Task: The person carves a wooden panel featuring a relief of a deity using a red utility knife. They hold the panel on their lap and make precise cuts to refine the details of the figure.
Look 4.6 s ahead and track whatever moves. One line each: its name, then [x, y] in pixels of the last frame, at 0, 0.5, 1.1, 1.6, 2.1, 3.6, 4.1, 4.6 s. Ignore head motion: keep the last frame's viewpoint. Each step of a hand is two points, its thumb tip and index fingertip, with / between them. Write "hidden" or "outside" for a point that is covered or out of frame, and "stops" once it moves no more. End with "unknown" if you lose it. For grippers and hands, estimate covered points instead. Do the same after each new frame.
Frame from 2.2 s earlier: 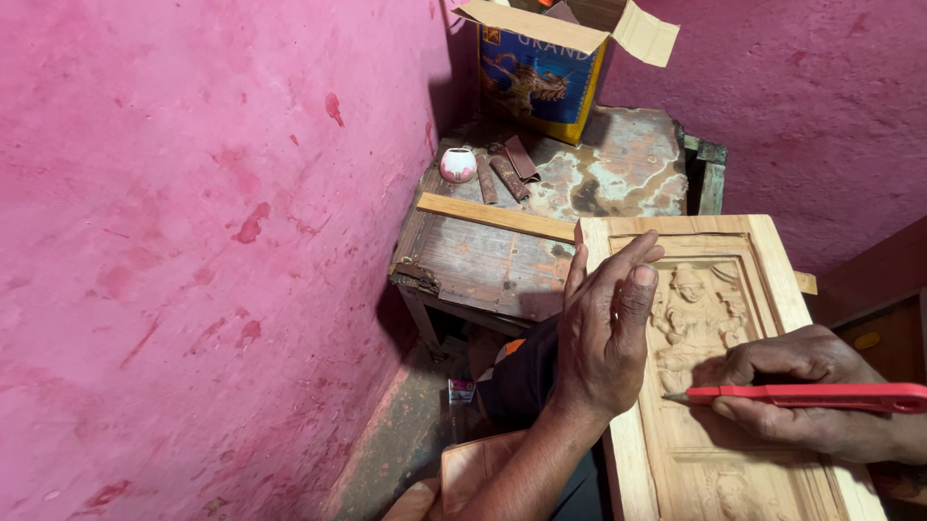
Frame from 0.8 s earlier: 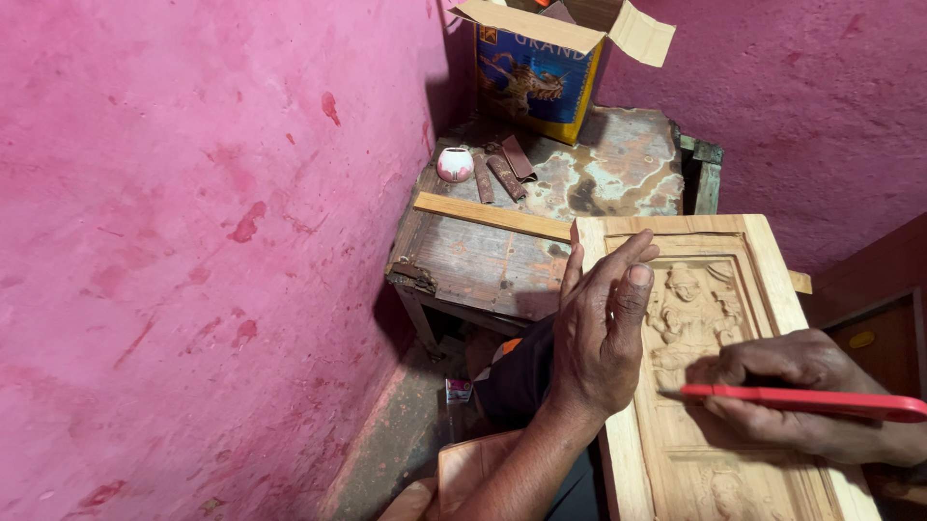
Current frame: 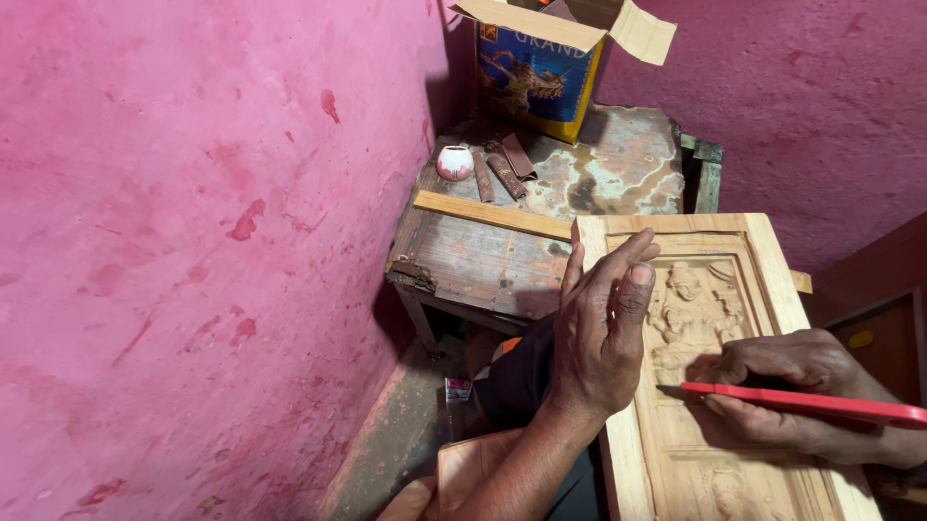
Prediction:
right hand: [720, 419]/[724, 414] [718, 408]/[723, 406] [716, 411]/[720, 407] [728, 400]/[716, 393] [721, 415]/[728, 416] [720, 408]/[738, 407] [726, 409]/[736, 405] [722, 410]/[731, 399]

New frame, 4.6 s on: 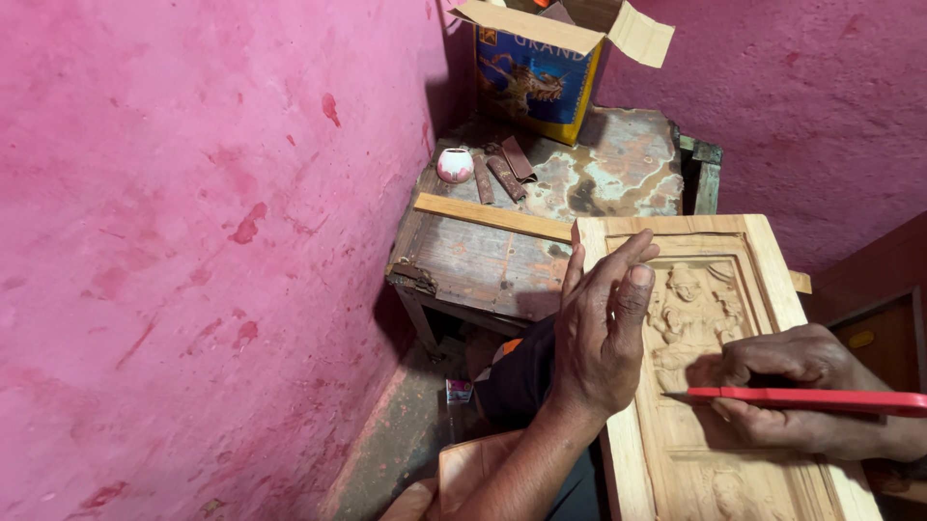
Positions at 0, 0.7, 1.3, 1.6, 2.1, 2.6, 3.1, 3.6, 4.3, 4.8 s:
right hand: [720, 407]/[730, 396] [725, 397]/[722, 397] [718, 400]/[721, 397] [727, 399]/[722, 390] [719, 405]/[727, 399] [726, 394]/[714, 385] [729, 405]/[733, 404] [713, 411]/[726, 406] [733, 406]/[718, 397] [715, 418]/[726, 420]

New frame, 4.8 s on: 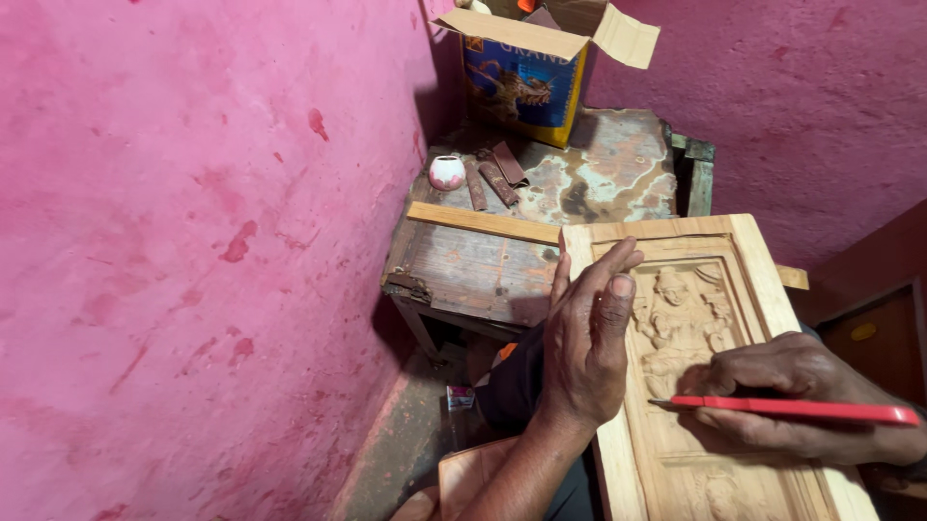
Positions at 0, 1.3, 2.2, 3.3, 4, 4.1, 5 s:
right hand: [703, 423]/[715, 424] [707, 411]/[718, 416] [714, 410]/[707, 395] [709, 412]/[720, 417] [715, 412]/[706, 395] [715, 416]/[711, 408] [721, 406]/[717, 407]

